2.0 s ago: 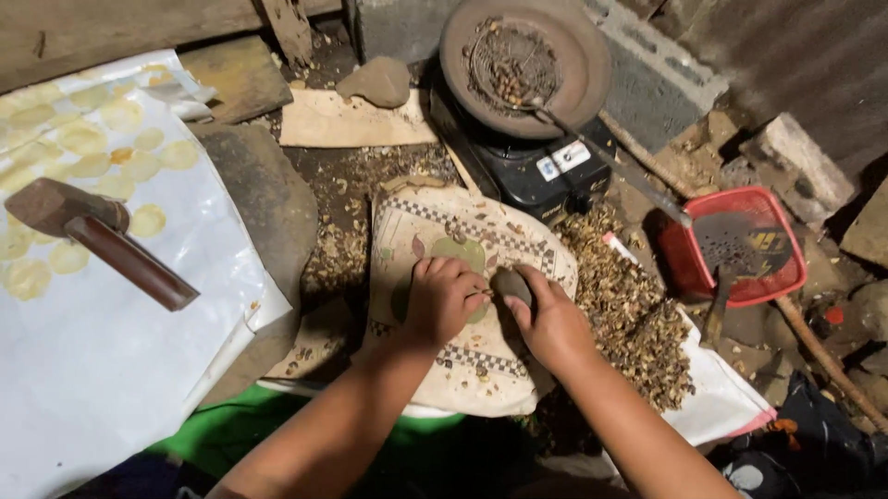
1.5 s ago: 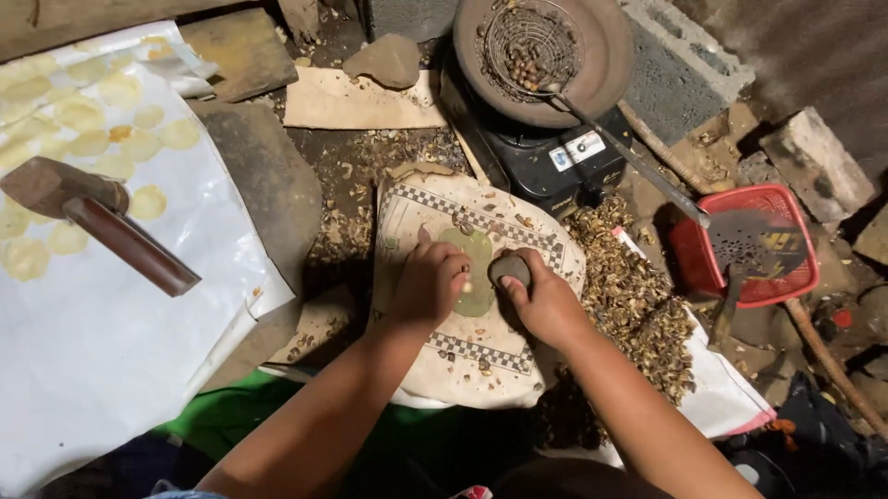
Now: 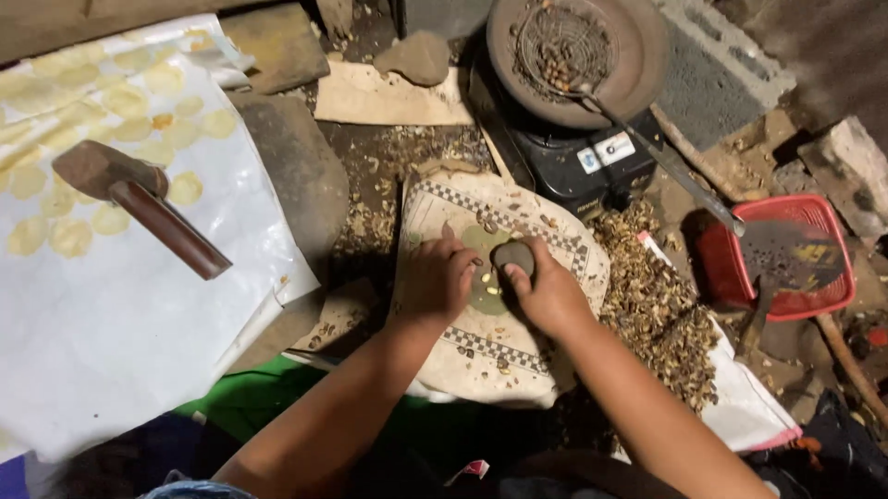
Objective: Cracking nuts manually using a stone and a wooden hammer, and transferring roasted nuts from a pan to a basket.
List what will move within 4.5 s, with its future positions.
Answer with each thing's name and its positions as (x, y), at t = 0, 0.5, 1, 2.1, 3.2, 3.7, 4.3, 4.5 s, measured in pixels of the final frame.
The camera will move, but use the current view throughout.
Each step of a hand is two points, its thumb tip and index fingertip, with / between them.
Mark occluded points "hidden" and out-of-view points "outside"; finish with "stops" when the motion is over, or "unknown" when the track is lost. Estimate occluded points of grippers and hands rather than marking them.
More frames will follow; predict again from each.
round grey stone: (512, 259) (507, 263) (492, 269) (506, 256) (489, 254) (501, 259) (497, 256) (493, 267)
left hand: (470, 274)/(473, 262) (479, 277)/(478, 257) (470, 272)/(468, 263) (473, 270)/(472, 257) (449, 271)/(456, 257) (470, 269)/(466, 258) (458, 262)/(459, 243) (444, 272)/(441, 265)
right hand: (510, 275)/(518, 244) (505, 282)/(510, 247) (498, 284)/(502, 255) (502, 273)/(510, 241) (487, 267)/(496, 238) (501, 278)/(507, 244) (493, 257)/(504, 237) (495, 276)/(506, 248)

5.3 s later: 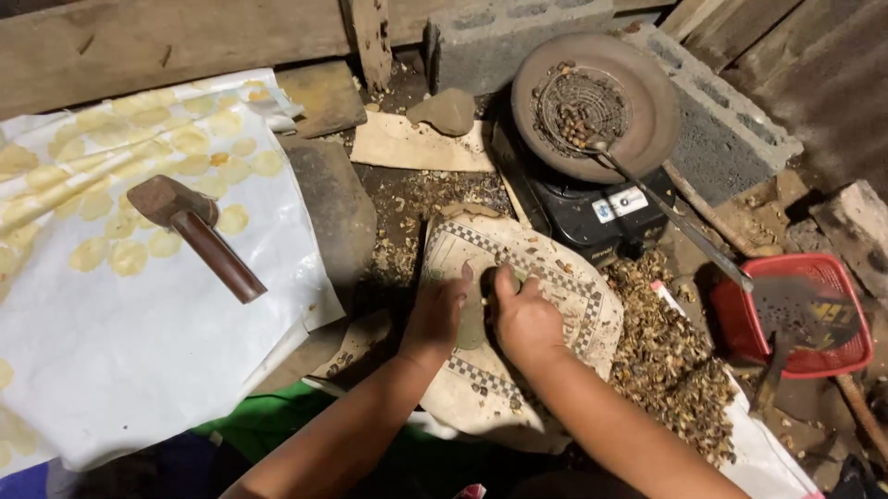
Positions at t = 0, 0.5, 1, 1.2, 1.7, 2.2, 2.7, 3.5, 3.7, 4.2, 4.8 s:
round grey stone: (497, 283) (547, 293) (534, 291) (534, 289) (499, 267) (561, 290) (571, 301) stops
left hand: (465, 305)/(470, 292) (501, 293)/(512, 277) (487, 285)/(486, 277) (488, 294)/(484, 273) (487, 305)/(479, 267) (485, 303)/(477, 269) (463, 380)/(468, 343) (489, 321)/(492, 315) (485, 325)/(473, 327) (486, 326)/(475, 339) (495, 344)/(501, 338)
right hand: (490, 300)/(505, 267) (545, 309)/(554, 278) (529, 299)/(537, 275) (525, 300)/(534, 280) (503, 285)/(499, 258) (560, 311)/(557, 274) (539, 275)/(542, 269) (538, 339)/(532, 329) (552, 338)/(541, 318) (534, 360)/(534, 346) (521, 332)/(524, 327)

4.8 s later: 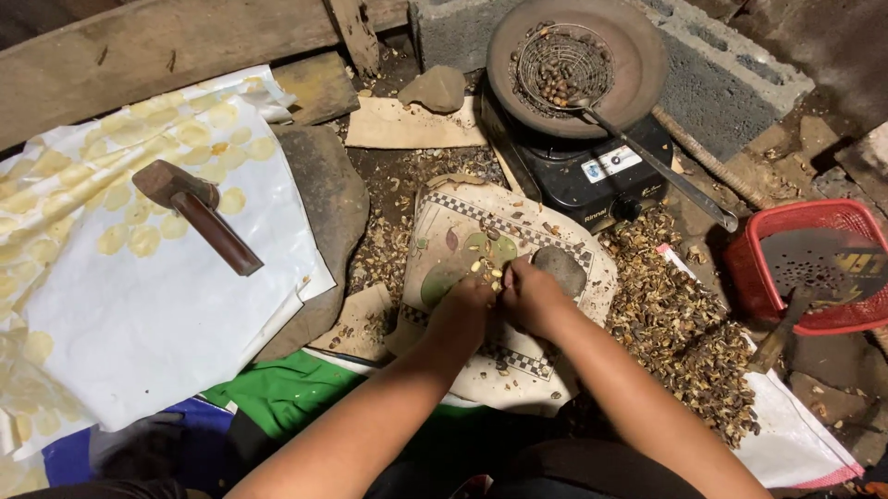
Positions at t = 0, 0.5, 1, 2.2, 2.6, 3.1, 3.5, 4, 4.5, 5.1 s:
hammer with brown handle: (194, 209) (194, 209) (194, 209) (201, 184) (270, 210) (251, 174) (244, 164) (243, 162) (253, 180) (248, 155)
handful of pale nut kernels: (491, 279) (465, 284) (450, 291) hidden outside stops
left hand: (482, 311)/(488, 304) (463, 267)/(473, 272) (438, 270)/(462, 268) (137, 227)/(135, 214) (178, 214)/(183, 203) (172, 203)/(159, 184) (121, 228)/(116, 214) (180, 204)/(183, 185) (180, 210)/(159, 187) (105, 248)/(103, 237)
right hand: (503, 295)/(507, 289) (488, 278)/(482, 271) (495, 296)/(496, 278) (184, 196)/(222, 184) (249, 226)/(290, 217) (239, 183)/(271, 173) (226, 166)/(259, 160) (227, 171)/(261, 166) (240, 187)/(273, 177) (232, 163)/(268, 154)

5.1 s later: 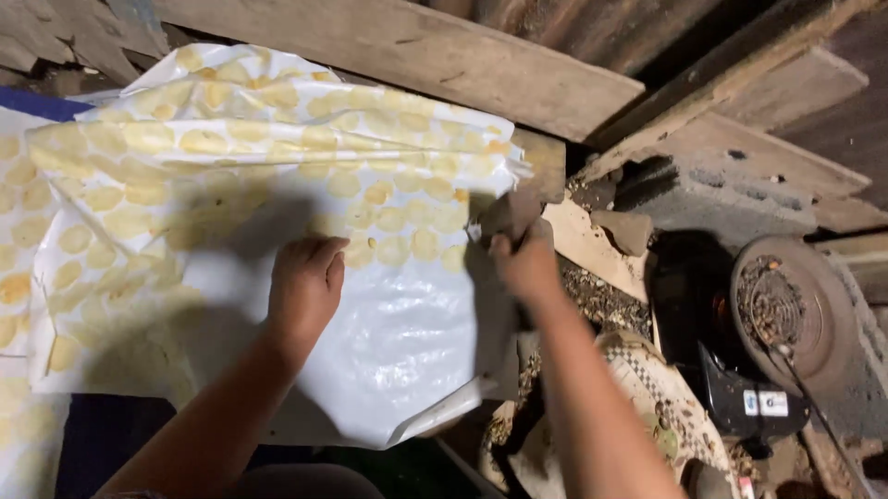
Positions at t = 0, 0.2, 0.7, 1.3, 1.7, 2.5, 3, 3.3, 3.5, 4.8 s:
hammer with brown handle: (513, 238) (523, 253) (604, 311) (501, 309) (629, 299) (576, 287) (469, 303) (491, 289) (482, 301) (494, 278)
left hand: (343, 257)/(347, 244) (363, 259)/(370, 248) (462, 282)/(473, 267) (431, 294)/(446, 279) (455, 300)/(467, 288) (434, 296)/(445, 282) (318, 267)/(316, 246) (306, 254)/(310, 246) (391, 294)/(399, 284) (401, 285)/(397, 282)
right hand: (501, 242)/(523, 243) (510, 256)/(534, 256) (593, 306)/(582, 312) (532, 291)/(546, 301) (578, 306)/(589, 318) (536, 303)/(551, 319) (460, 317)/(485, 313) (469, 304)/(495, 309) (461, 315)/(483, 321) (472, 296)/(493, 306)

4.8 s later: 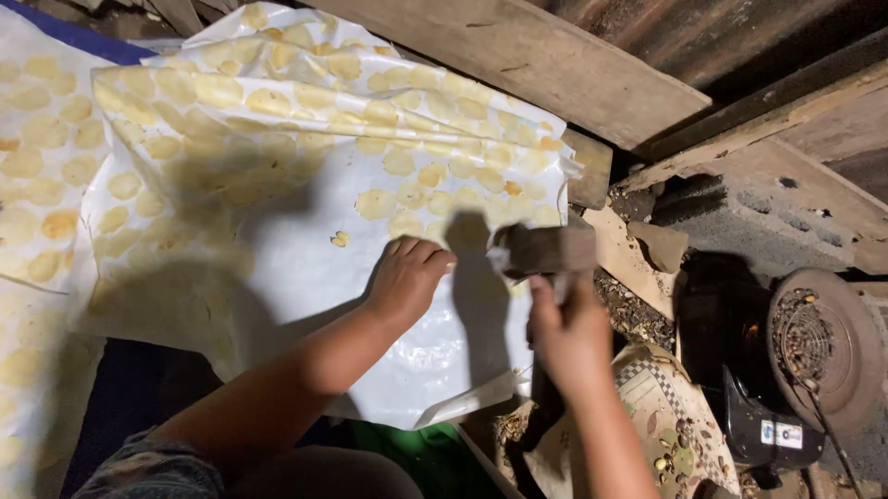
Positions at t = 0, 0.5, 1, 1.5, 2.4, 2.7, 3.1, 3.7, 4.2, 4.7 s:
hammer with brown handle: (552, 273) (476, 294) (679, 287) (494, 270) (439, 293) (468, 258) (525, 250) (533, 275) stops
left hand: (449, 269)/(446, 266) (353, 248)/(356, 238) (446, 267)/(452, 264) (337, 257)/(332, 239) (372, 251)/(375, 236) (370, 248)/(373, 231) (390, 256)/(367, 211) (413, 288)/(394, 230) (433, 458)/(453, 469) (396, 293)/(408, 286)
right hand: (531, 288)/(546, 301) (462, 301)/(488, 297) (596, 302)/(578, 310) (476, 280)/(496, 284) (425, 298)/(451, 297) (441, 276)/(472, 276) (501, 256)/(517, 263) (589, 377)/(592, 375) (655, 455)/(662, 462) (522, 288)/(549, 287)

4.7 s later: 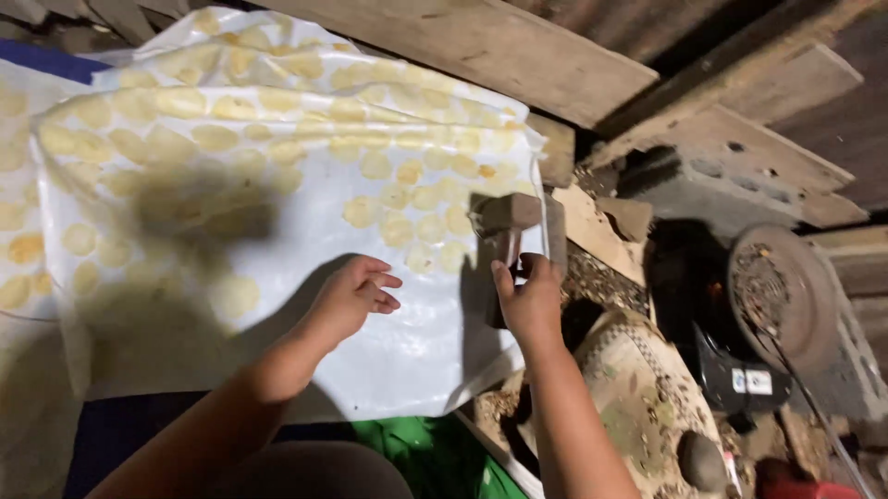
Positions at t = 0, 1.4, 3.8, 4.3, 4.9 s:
hammer with brown handle: (506, 245) (448, 267) (421, 253) stops
long-handled wire skimmer: (770, 337) (770, 337) (804, 359) (788, 358) (788, 358)
handful of brown roasted nuts: hidden hidden (790, 321) (772, 311) (794, 315)
left hand: (381, 280)/(392, 273) (363, 243)/(358, 246) unknown
right hand: (503, 264)/(528, 260) (434, 282)/(459, 286) (848, 458)/(832, 443) (742, 290)/(756, 294) (762, 306)/(762, 303)

